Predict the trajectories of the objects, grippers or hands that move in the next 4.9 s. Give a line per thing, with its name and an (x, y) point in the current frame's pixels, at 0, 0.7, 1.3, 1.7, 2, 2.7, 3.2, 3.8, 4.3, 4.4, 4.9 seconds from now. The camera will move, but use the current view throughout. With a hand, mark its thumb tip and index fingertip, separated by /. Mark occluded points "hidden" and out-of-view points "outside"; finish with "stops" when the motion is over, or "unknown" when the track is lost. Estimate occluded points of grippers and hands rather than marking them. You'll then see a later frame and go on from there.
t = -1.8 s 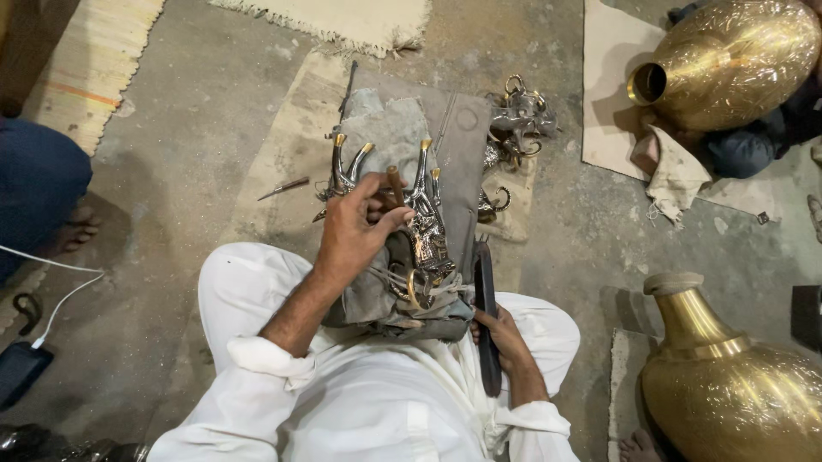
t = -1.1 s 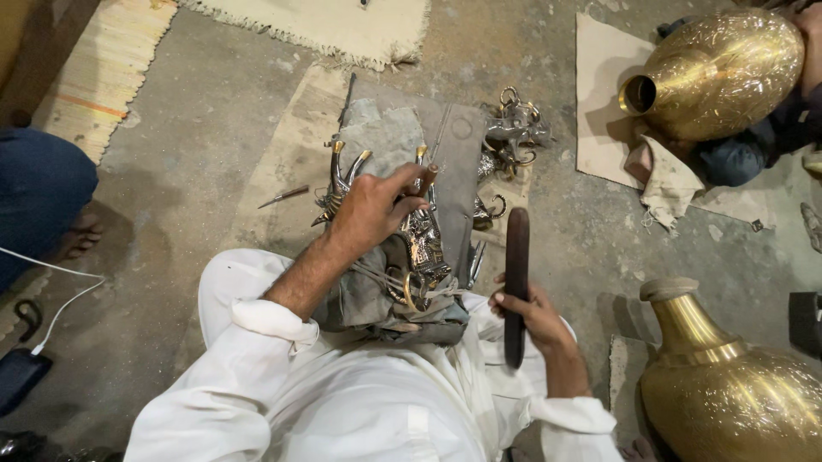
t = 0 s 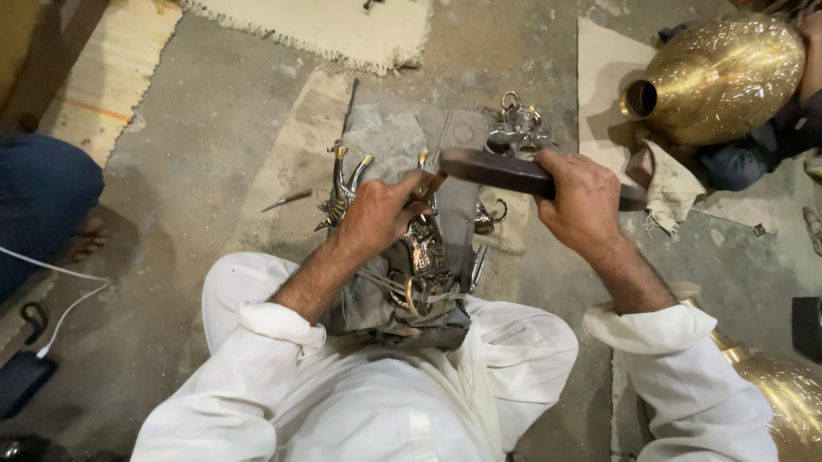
small rust-brown chisel: (430, 189) (433, 196) (441, 198) (443, 200) (445, 201) (437, 206) (439, 207) (438, 204) (433, 212) stops
dark wooden striking stick: (539, 180) (546, 185) (549, 179) (551, 179) (555, 197) (548, 206) (556, 190) (560, 205) (557, 214) (555, 209) (563, 208)
left hand: (430, 207)/(429, 180) (431, 216)/(431, 187) (434, 216)/(437, 188) (431, 217)/(440, 192) (435, 219)/(444, 192) (433, 225)/(437, 197) (436, 225)/(438, 198) (433, 221)/(438, 193) (432, 229)/(437, 205) (432, 231)/(436, 206) (424, 229)/(435, 202)
right hand: (539, 185)/(541, 164) (546, 196)/(547, 173) (548, 197)/(552, 177) (546, 197)/(559, 185) (554, 208)/(559, 191) (540, 209)/(550, 195) (549, 207)/(553, 190) (558, 210)/(566, 191) (554, 220)/(558, 205) (550, 216)/(560, 200) (554, 219)/(552, 198)

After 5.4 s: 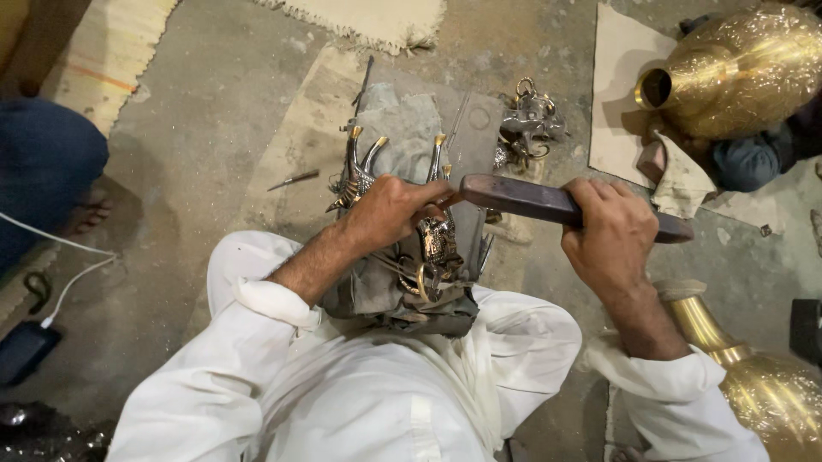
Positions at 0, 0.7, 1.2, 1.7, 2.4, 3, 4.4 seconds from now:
small rust-brown chisel: (446, 201) (442, 202) (442, 207) (445, 208) (446, 210) (429, 190) (413, 197)
dark wooden striking stick: (573, 208) (570, 215) (568, 217) (580, 198) (572, 223) (543, 215) (566, 150)
left hand: (442, 217)/(446, 196) (441, 218)/(450, 193) (422, 220)/(445, 199) (427, 218)/(447, 198) (428, 222)/(450, 199) (435, 206)/(429, 179) (438, 205)/(419, 192)
right hand: (572, 208)/(570, 194) (566, 225)/(567, 208) (567, 219)/(569, 196) (568, 214)/(565, 195) (571, 227)/(571, 207) (542, 234)/(553, 217) (553, 144)/(538, 126)

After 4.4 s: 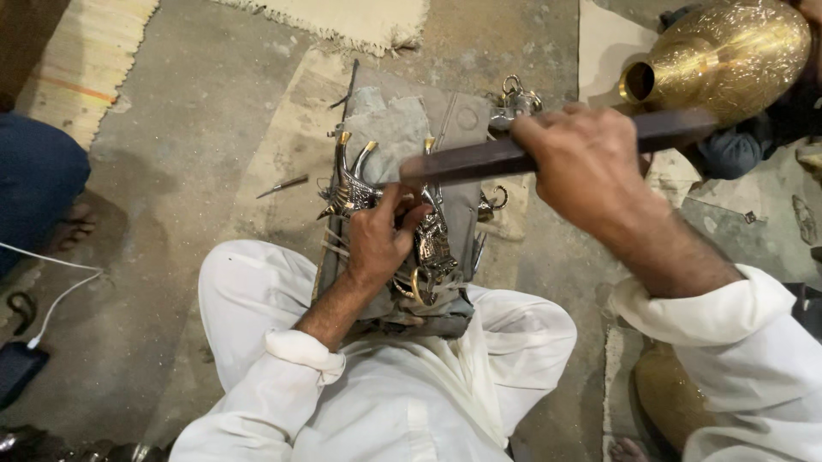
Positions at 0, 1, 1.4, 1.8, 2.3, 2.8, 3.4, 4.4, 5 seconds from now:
small rust-brown chisel: (405, 199) (417, 205) (420, 202) (422, 201) (424, 201) (421, 198) (424, 207) stops
dark wooden striking stick: (555, 148) (550, 171) (552, 148) (552, 168) (553, 153) (562, 141) (541, 180) (575, 176) (559, 158)
left hand: (429, 206)/(410, 193) (430, 213)/(418, 197) (427, 217)/(422, 193) (429, 215)/(421, 194) (432, 214)/(423, 193) (431, 209)/(420, 188) (433, 220)/(424, 203) stops
right hand: (542, 142)/(527, 124) (548, 178)/(534, 152) (553, 157)/(553, 139) (560, 180)/(548, 148) (558, 170)/(553, 158) (562, 165)/(553, 143) (549, 182)/(545, 162) (555, 179)/(551, 162) (558, 175)/(551, 156)

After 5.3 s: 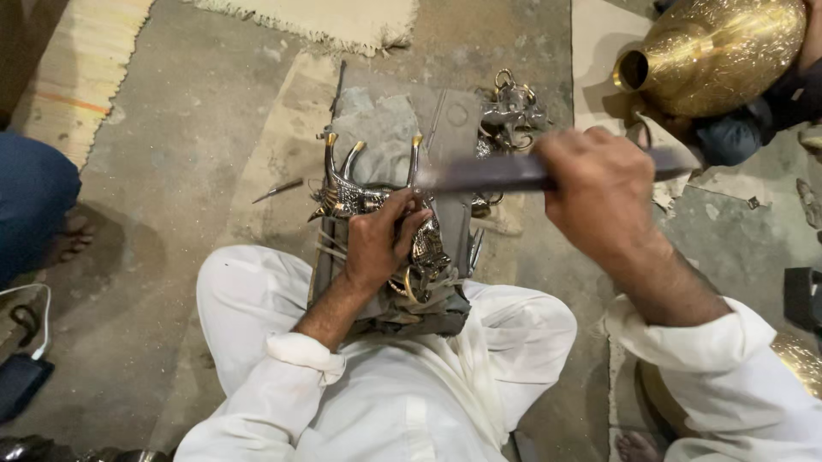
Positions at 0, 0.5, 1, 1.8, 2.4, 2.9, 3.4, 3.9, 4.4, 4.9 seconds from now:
small rust-brown chisel: (415, 203) (403, 208) (413, 206) (416, 203) (399, 196) (405, 202) (409, 202) (412, 201) (411, 199) (413, 210)
dark wooden striking stick: (555, 171) (547, 181) (542, 175) (539, 160) (548, 180) (527, 159) (538, 138) (533, 142) (537, 127) (538, 153)
right hand: (548, 165)/(539, 149) (543, 193)/(526, 165) (544, 177)/(530, 161) (538, 167)/(533, 142) (547, 195)/(535, 169) (530, 166)/(516, 137) (540, 148)/(531, 127) (548, 160)/(531, 142) (544, 144)/(536, 128) (547, 161)/(537, 138)

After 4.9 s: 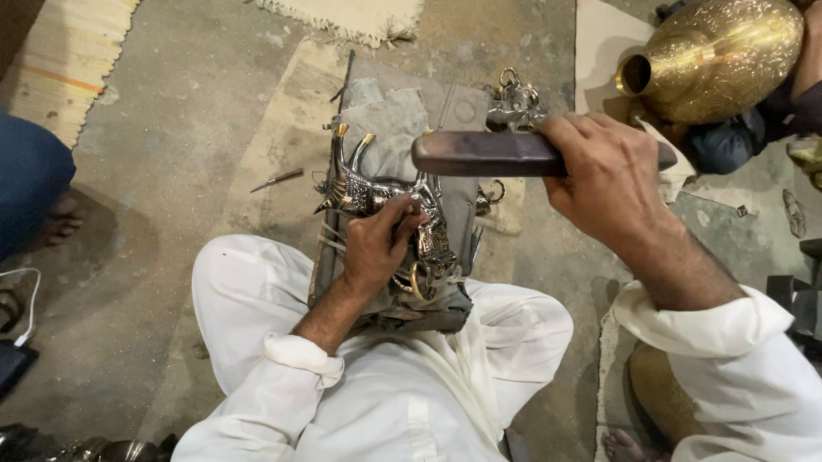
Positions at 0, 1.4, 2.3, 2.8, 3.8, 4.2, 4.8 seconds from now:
small rust-brown chisel: (415, 205) (417, 206) (361, 208) (375, 177) (416, 168) (414, 166) (421, 169)
dark wooden striking stick: (543, 154) (571, 183) (489, 311) (465, 313) (528, 148) (533, 152) (537, 153)
left hand: (420, 217)/(414, 195) (421, 218)/(419, 194) (377, 227)/(369, 205) (386, 205)/(381, 181) (419, 191)/(411, 163) (416, 186)/(410, 158) (419, 190)/(414, 166)
right hand: (552, 162)/(544, 138) (559, 185)/(550, 166) (471, 311)/(473, 308) (448, 303)/(448, 303) (534, 166)/(518, 136) (535, 163)/(528, 128) (544, 170)/(531, 138)

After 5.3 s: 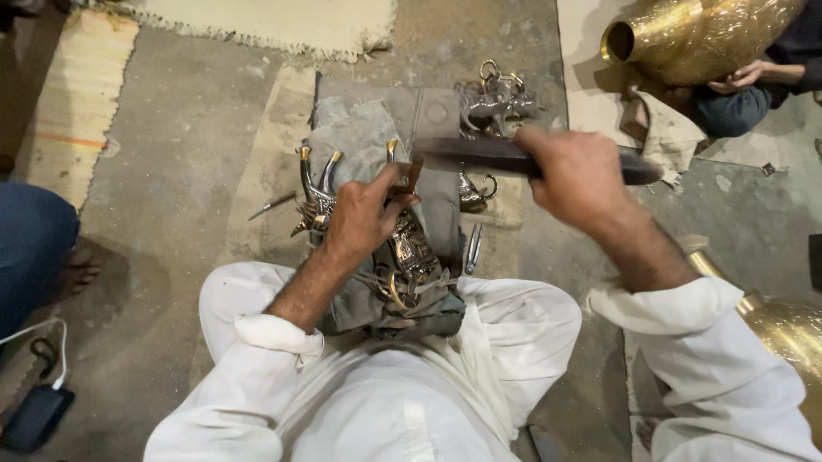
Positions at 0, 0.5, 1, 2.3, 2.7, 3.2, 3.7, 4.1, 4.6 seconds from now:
small rust-brown chisel: (411, 180) (414, 181) (423, 182) (433, 191) (398, 145) (435, 199) (437, 200) (438, 205) (421, 183)
dark wooden striking stick: (534, 160) (535, 169) (535, 171) (540, 204) (515, 232) (506, 249) (542, 227) (542, 228) (509, 253)
left hand: (412, 198)/(406, 172) (417, 200)/(411, 174) (413, 204)/(421, 174) (422, 208)/(432, 180) (404, 173)/(395, 144) (425, 216)/(437, 192) (428, 217)/(434, 194) (428, 218)/(441, 199) (418, 202)/(422, 174)
right hand: (533, 165)/(526, 140) (540, 179)/(532, 150) (534, 180)/(541, 161) (539, 208)/(543, 188) (506, 255)/(513, 235) (493, 265)/(510, 247) (540, 241)/(545, 205) (543, 244)/(553, 209) (492, 272)/(504, 252)

